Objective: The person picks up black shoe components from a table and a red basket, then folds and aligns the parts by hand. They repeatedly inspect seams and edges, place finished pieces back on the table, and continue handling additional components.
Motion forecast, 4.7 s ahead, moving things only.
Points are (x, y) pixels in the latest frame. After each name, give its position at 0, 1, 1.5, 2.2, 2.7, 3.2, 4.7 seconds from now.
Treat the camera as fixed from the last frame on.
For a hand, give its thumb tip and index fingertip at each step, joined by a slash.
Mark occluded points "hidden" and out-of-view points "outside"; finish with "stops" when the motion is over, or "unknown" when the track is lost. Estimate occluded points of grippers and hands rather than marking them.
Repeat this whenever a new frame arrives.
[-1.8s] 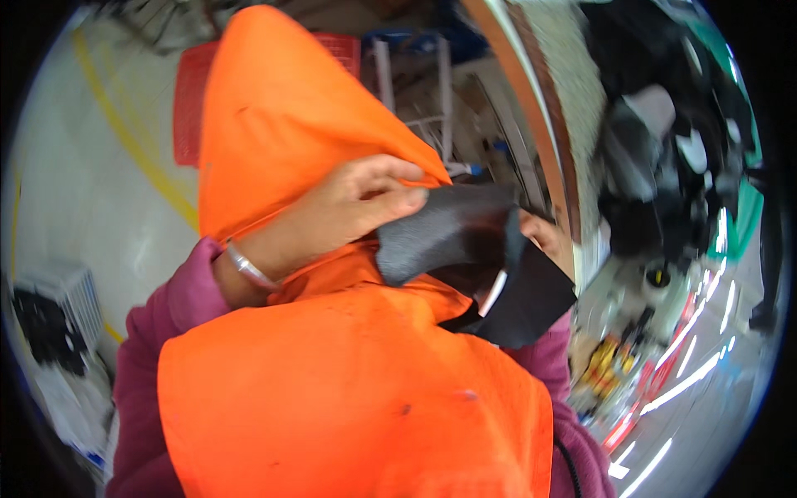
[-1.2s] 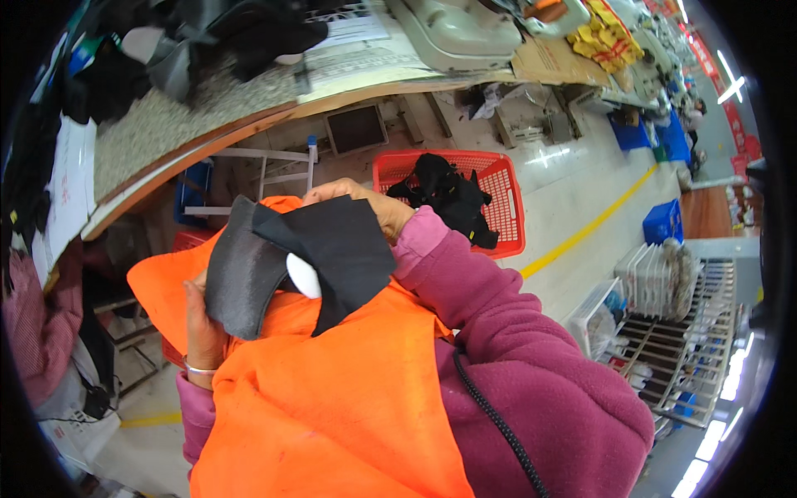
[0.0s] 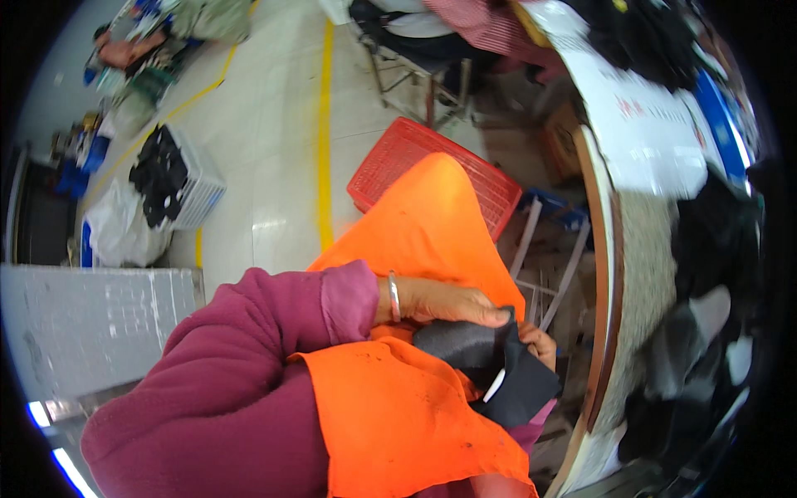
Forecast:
black and grey shoe upper with white tab: (488, 361) (674, 265) (658, 226) (582, 172) (615, 230) (646, 207) (594, 294)
flat black fabric shoe piece: hidden (370, 237) (370, 237) (370, 237) (370, 237) (370, 237) (691, 115)
left hand: (507, 321)/(494, 347) (368, 236)/(365, 232) (324, 234)/(318, 231) (318, 126)/(315, 127) (355, 179)/(349, 182) (348, 236)/(343, 233) (664, 55)/(671, 70)
right hand: (520, 349)/(517, 348) (626, 272)/(625, 273) (643, 246)/(642, 246) (617, 184)/(612, 187) (636, 242)/(639, 233) (597, 223)/(603, 221) (645, 327)/(634, 336)

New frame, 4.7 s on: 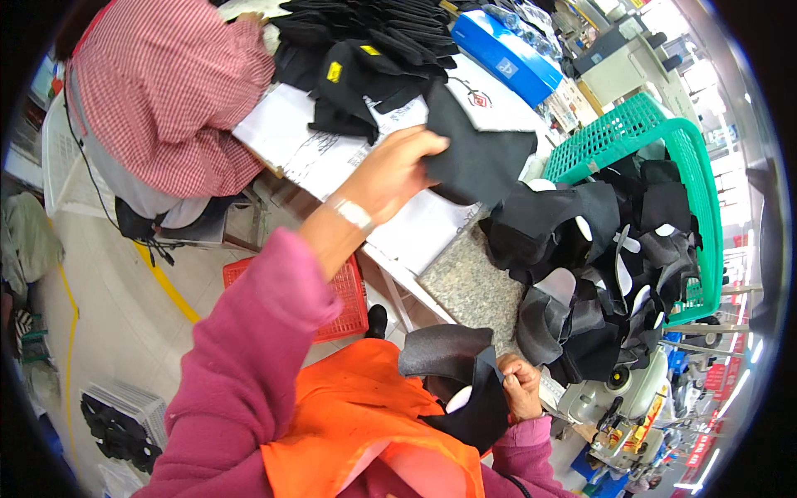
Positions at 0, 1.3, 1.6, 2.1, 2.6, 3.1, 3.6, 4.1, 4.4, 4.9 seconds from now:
black and grey shoe upper with white tab: (458, 380) (471, 345) (467, 343) (451, 359) (449, 451) (465, 448) (444, 435) (444, 433) (443, 433) (451, 437)
flat black fabric shoe piece: (479, 156) (477, 115) (477, 115) (477, 115) (477, 115) (477, 115) hidden hidden hidden hidden
left hand: (430, 148)/(443, 143) (337, 432)/(330, 423) (330, 409)/(324, 398) (315, 360)/(315, 342) (446, 442)/(465, 429) (464, 436)/(477, 423) (445, 425)/(463, 411) (446, 430)/(467, 414) stops
right hand: (504, 377)/(501, 378) (500, 321)/(503, 327) (498, 321)/(500, 327) (490, 356)/(493, 352) (495, 448)/(502, 438) (470, 461)/(493, 454) (466, 437)/(470, 444) (456, 439)/(467, 441) (457, 440)/(465, 441) (501, 441)/(505, 429)

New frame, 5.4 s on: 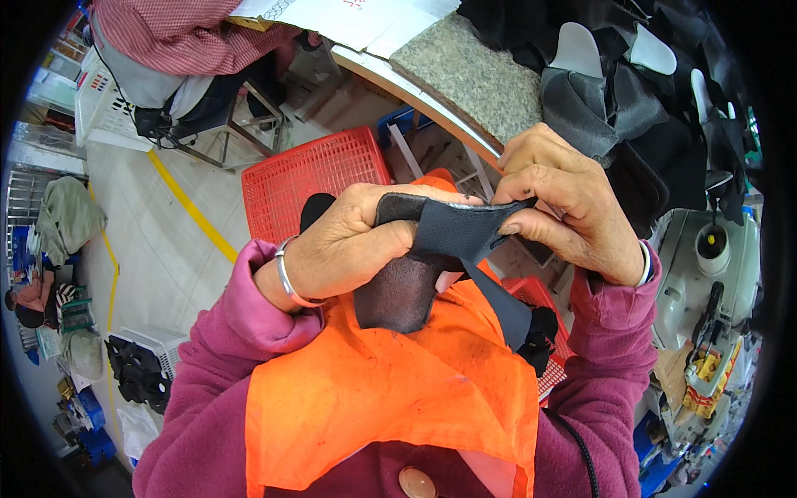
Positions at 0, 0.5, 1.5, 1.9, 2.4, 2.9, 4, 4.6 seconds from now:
black and grey shoe upper with white tab: (442, 245) (437, 245) (416, 232) (406, 233) (404, 240) (398, 255) (435, 302) (450, 234)
left hand: (416, 240)/(481, 208) (408, 242)/(475, 204) (406, 198)/(447, 187) (393, 191)/(437, 182) (392, 202)/(435, 189) (407, 208)/(431, 196) (425, 218)/(442, 202) (285, 130)/(302, 88)
right hand: (502, 245)/(509, 203) (497, 229)/(506, 209) (444, 262)/(447, 233) (452, 262)/(444, 247) (447, 268)/(440, 245) (441, 269)/(429, 246) (474, 223)/(489, 206) (505, 174)/(511, 181)

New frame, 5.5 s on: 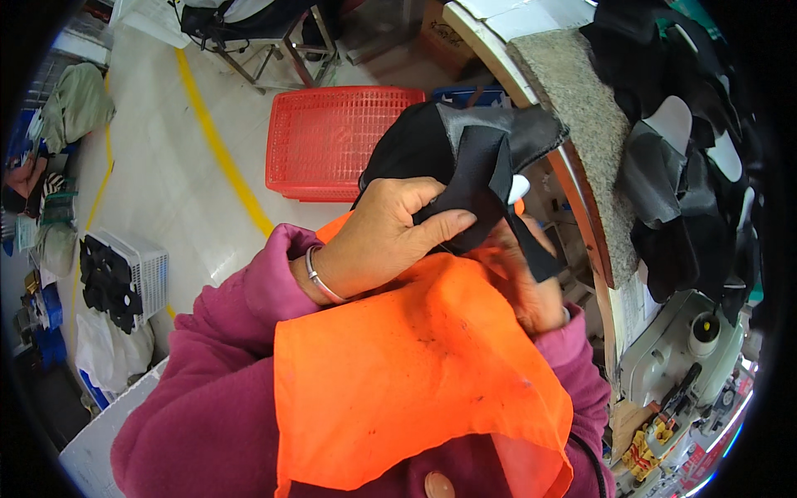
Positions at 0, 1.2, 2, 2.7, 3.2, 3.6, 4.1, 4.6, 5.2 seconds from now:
black and grey shoe upper with white tab: (488, 168) (493, 205) (489, 198) (483, 183) (485, 189) (490, 201) (483, 206) (481, 199) (485, 198)
left hand: (469, 226)/(456, 218) (459, 261)/(445, 233) (478, 254)/(454, 237) (467, 217)/(464, 211) (464, 216)/(465, 214) (462, 221)/(466, 216) (469, 231)/(457, 231) (463, 213)/(451, 217) (468, 220)/(473, 203)
right hand: (515, 224)/(510, 210) (486, 229)/(495, 204) (469, 207)/(484, 195) (479, 188)/(483, 174) (487, 197)/(485, 186) (481, 202)/(487, 195) (476, 189)/(483, 187) (486, 187)/(489, 174) (476, 168)/(485, 141)

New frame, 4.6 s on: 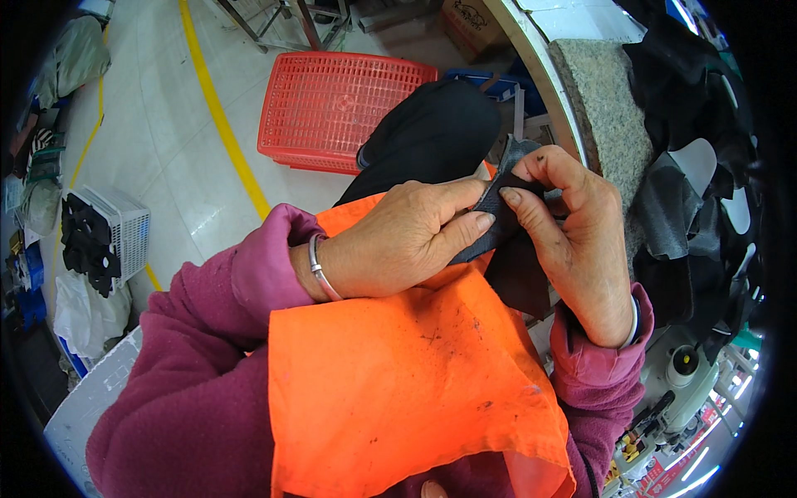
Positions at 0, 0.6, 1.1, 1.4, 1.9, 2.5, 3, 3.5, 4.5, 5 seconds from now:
black and grey shoe upper with white tab: (508, 209) (516, 212) (504, 210) (509, 212) (470, 181) (458, 134) (446, 122) (442, 118) stops
left hand: (486, 222)/(470, 222) (491, 232)/(497, 211) (478, 248)/(454, 229) (489, 183)/(468, 189) (436, 201)/(436, 184) (426, 155)/(430, 148) (414, 98)/(407, 135) (411, 101)/(415, 130) (406, 23)/(405, 20) (419, 46)/(429, 47)
right hand: (515, 197)/(522, 184) (514, 179)/(532, 152) (505, 168)/(520, 166) (507, 163)/(523, 162) (477, 113)/(484, 109) (486, 171)/(475, 198) (482, 137)/(470, 145) (472, 144)/(459, 151) (417, 187)/(420, 164) (420, 195)/(420, 173)

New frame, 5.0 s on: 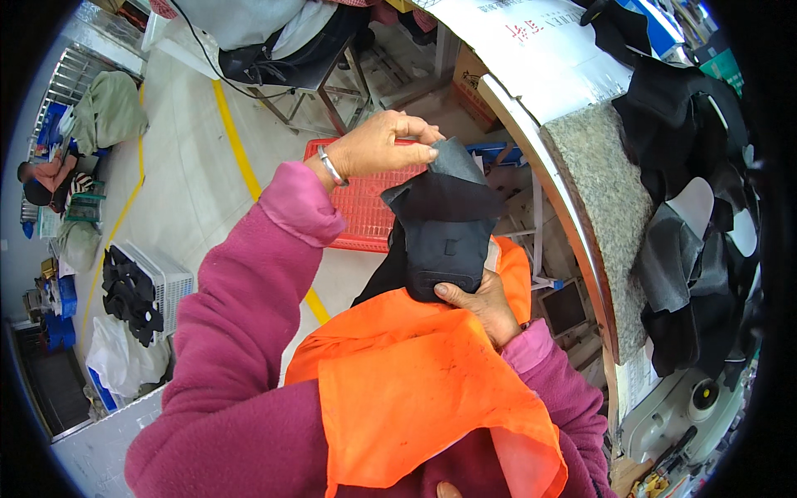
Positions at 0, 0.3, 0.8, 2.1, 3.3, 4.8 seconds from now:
black and grey shoe upper with white tab: (446, 218) (445, 217) (436, 231) (461, 285) (467, 286) (462, 294)
left hand: (425, 154)/(434, 151) (427, 162)/(446, 161) (435, 178)/(450, 173) (446, 255)/(471, 243) (462, 267)/(463, 254) (468, 249)/(477, 250)
right hand: (436, 287)/(436, 265) (437, 287)/(438, 265) (469, 231)/(474, 218) (474, 257)/(488, 259) (493, 255)/(497, 250) (490, 261)/(501, 260)

